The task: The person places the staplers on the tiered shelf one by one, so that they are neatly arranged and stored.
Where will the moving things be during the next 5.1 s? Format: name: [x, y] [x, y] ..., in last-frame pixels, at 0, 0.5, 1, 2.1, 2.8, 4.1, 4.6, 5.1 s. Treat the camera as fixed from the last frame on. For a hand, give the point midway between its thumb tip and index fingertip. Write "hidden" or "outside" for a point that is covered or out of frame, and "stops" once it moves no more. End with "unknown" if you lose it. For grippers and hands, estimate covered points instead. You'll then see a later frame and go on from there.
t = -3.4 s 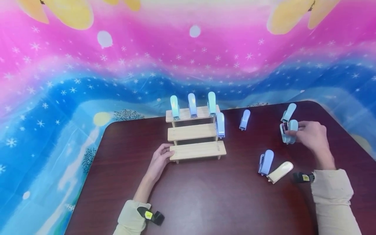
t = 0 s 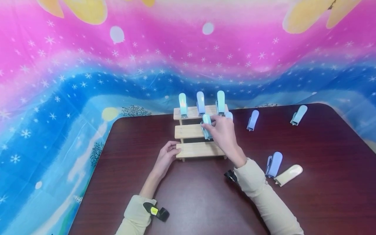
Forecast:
lavender stapler: [253, 120] [253, 120] [253, 120] [253, 120] [255, 120] [268, 119] [267, 105] [245, 111]
right hand: [207, 123] [205, 122] [209, 118] [268, 104] [255, 113] [272, 120] [270, 102] [248, 108]

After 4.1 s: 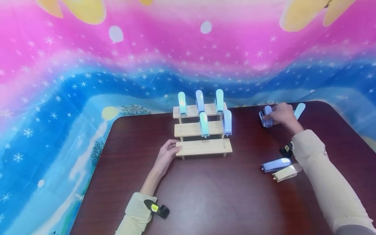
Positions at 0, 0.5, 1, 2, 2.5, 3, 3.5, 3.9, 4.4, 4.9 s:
lavender stapler: [266, 117] [265, 103] [243, 109] [193, 127] [188, 127] stops
right hand: [270, 118] [268, 100] [246, 107] [195, 128] [189, 128] [190, 125] [192, 120] [220, 111] [258, 110] [271, 129]

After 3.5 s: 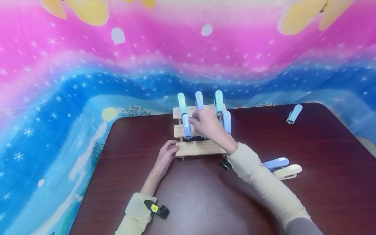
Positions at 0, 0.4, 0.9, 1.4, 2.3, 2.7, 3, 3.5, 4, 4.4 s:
lavender stapler: [276, 164] [276, 164] [276, 164] [276, 164] [269, 165] [269, 166] [266, 168] [263, 167] [248, 153] [235, 153]
cream stapler: [288, 172] [288, 172] [288, 172] [288, 172] [287, 162] [286, 152] stops
right hand: [192, 121] [220, 111] [257, 111] [269, 130] [275, 155] [260, 151] [255, 154] [262, 162] [251, 148] [237, 148]

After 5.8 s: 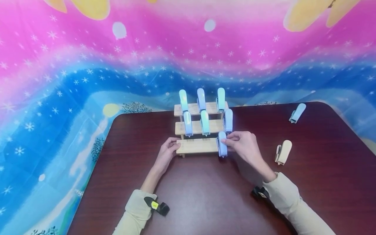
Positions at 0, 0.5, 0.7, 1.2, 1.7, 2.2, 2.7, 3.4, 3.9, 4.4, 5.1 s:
light blue stapler: [298, 113] [298, 113] [298, 113] [298, 113] [297, 114] [297, 114] [298, 114] [294, 115] [291, 112] [253, 126] [219, 133]
right hand: [226, 140] [226, 139] [227, 138] [264, 116] [304, 107] [308, 107] [306, 108] [298, 114] [297, 106] [259, 119] [222, 127]

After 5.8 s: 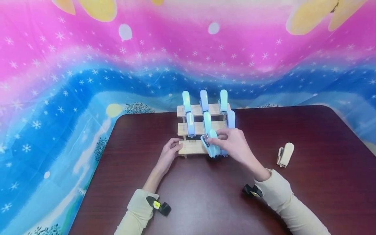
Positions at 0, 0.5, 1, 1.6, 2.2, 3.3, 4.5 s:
right hand: [211, 139] [210, 146] [210, 146] [205, 143] [206, 143] [207, 142] [229, 124]

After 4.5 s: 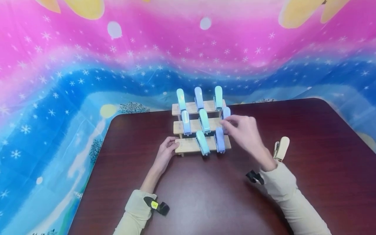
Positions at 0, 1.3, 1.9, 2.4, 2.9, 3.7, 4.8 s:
cream stapler: [281, 148] [281, 148] [281, 149] [279, 149] [277, 140] [259, 125] [214, 130]
right hand: [224, 121] [292, 134] [286, 140] [281, 144] [282, 137] [265, 120] [218, 124]

